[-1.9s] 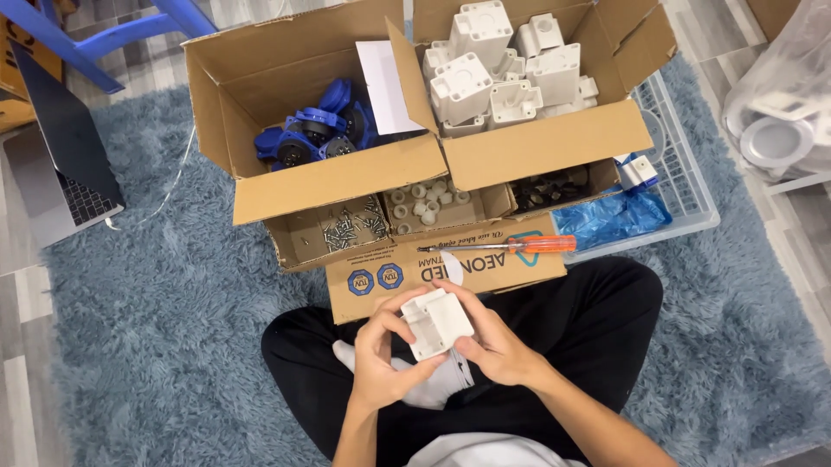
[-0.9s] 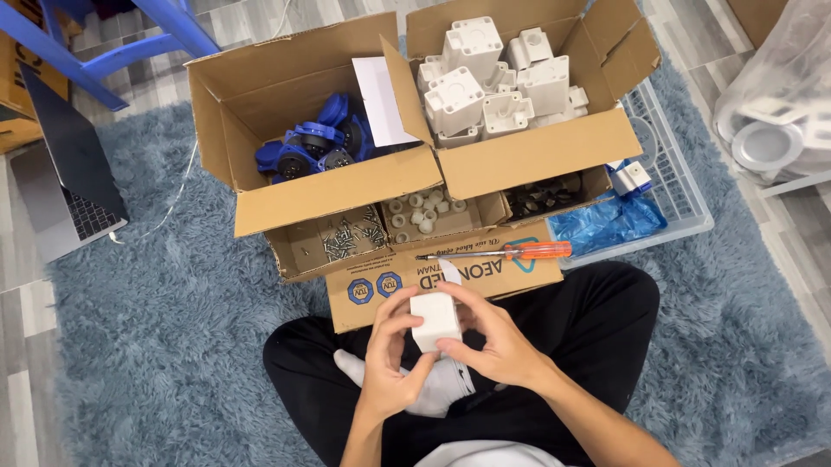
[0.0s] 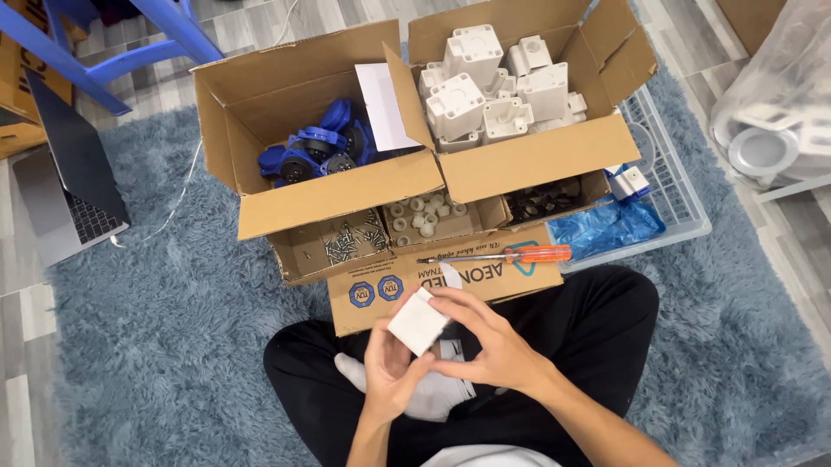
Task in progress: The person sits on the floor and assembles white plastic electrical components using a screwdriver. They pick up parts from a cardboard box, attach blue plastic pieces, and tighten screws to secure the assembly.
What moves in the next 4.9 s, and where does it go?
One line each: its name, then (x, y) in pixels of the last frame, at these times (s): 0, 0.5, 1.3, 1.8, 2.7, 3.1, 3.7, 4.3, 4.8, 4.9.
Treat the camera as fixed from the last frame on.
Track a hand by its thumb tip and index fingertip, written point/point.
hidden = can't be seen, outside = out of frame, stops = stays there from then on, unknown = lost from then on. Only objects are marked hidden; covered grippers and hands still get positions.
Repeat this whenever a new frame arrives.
white plastic housing box: (418, 322) (488, 258) (503, 86) stops
white and blue socket assembly: (631, 183) (631, 183) (631, 183) (631, 183) (641, 182) (652, 240) (446, 307) (437, 298) (444, 301) (444, 301)
left hand: (430, 355)/(414, 324) (438, 364)/(433, 344) (437, 368)/(430, 361) (438, 369)/(433, 363) (444, 364)/(433, 364) (446, 366)/(436, 363) (426, 320)/(429, 294) (420, 296)/(414, 290) (424, 302)/(432, 297) (429, 298)/(430, 288)
right hand: (430, 362)/(432, 303) (506, 292)/(500, 233) (599, 131)/(617, 97) (649, 191)/(659, 181) (622, 189)/(646, 163) (624, 248)/(664, 223) (433, 320)/(423, 275) stops

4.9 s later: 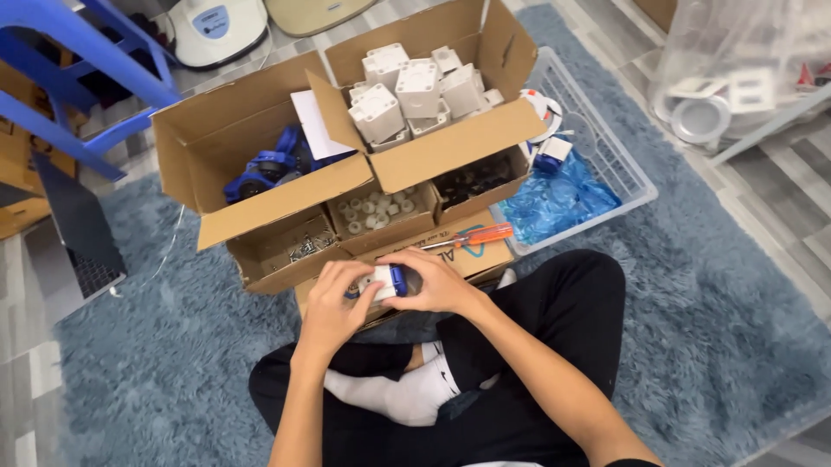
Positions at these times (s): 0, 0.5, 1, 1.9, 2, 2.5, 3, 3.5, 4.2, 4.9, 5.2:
orange-handled screwdriver: (457, 240) (457, 240) (457, 240) (457, 240) (457, 240) (457, 240) (457, 240) (449, 241) (499, 259) (493, 276) (495, 275)
small white plastic cap: hidden hidden hidden (352, 272) (345, 263) (333, 243) hidden hidden hidden hidden hidden
left hand: (379, 283)/(376, 273) (370, 287)/(378, 277) (366, 286)/(383, 277) (359, 275)/(355, 276) (344, 269)/(349, 263) (341, 244)/(332, 244) (364, 236)/(357, 232) (398, 295)/(382, 266) stops
right hand: (385, 306)/(378, 262) (383, 304)/(376, 262) (383, 303)/(377, 261) (382, 304)/(376, 264) (382, 303)/(376, 263) (380, 302)/(375, 263) (380, 302)/(374, 262) (467, 250)/(472, 220) (533, 259)/(532, 251) (523, 265)/(521, 260) (525, 260)/(521, 265)

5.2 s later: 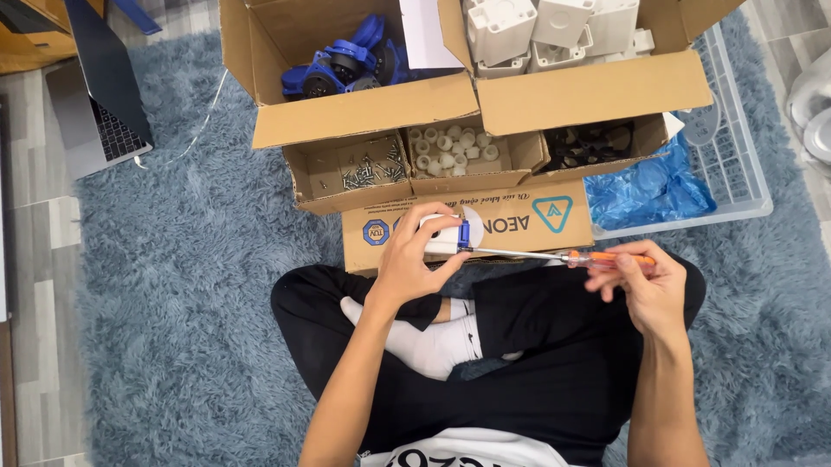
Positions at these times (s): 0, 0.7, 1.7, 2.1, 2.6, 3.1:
right hand: (619, 253)/(608, 256) (602, 278)/(609, 261) (614, 252)/(592, 260) (600, 278)/(606, 259) (602, 266)/(601, 253) (605, 259)/(599, 253)

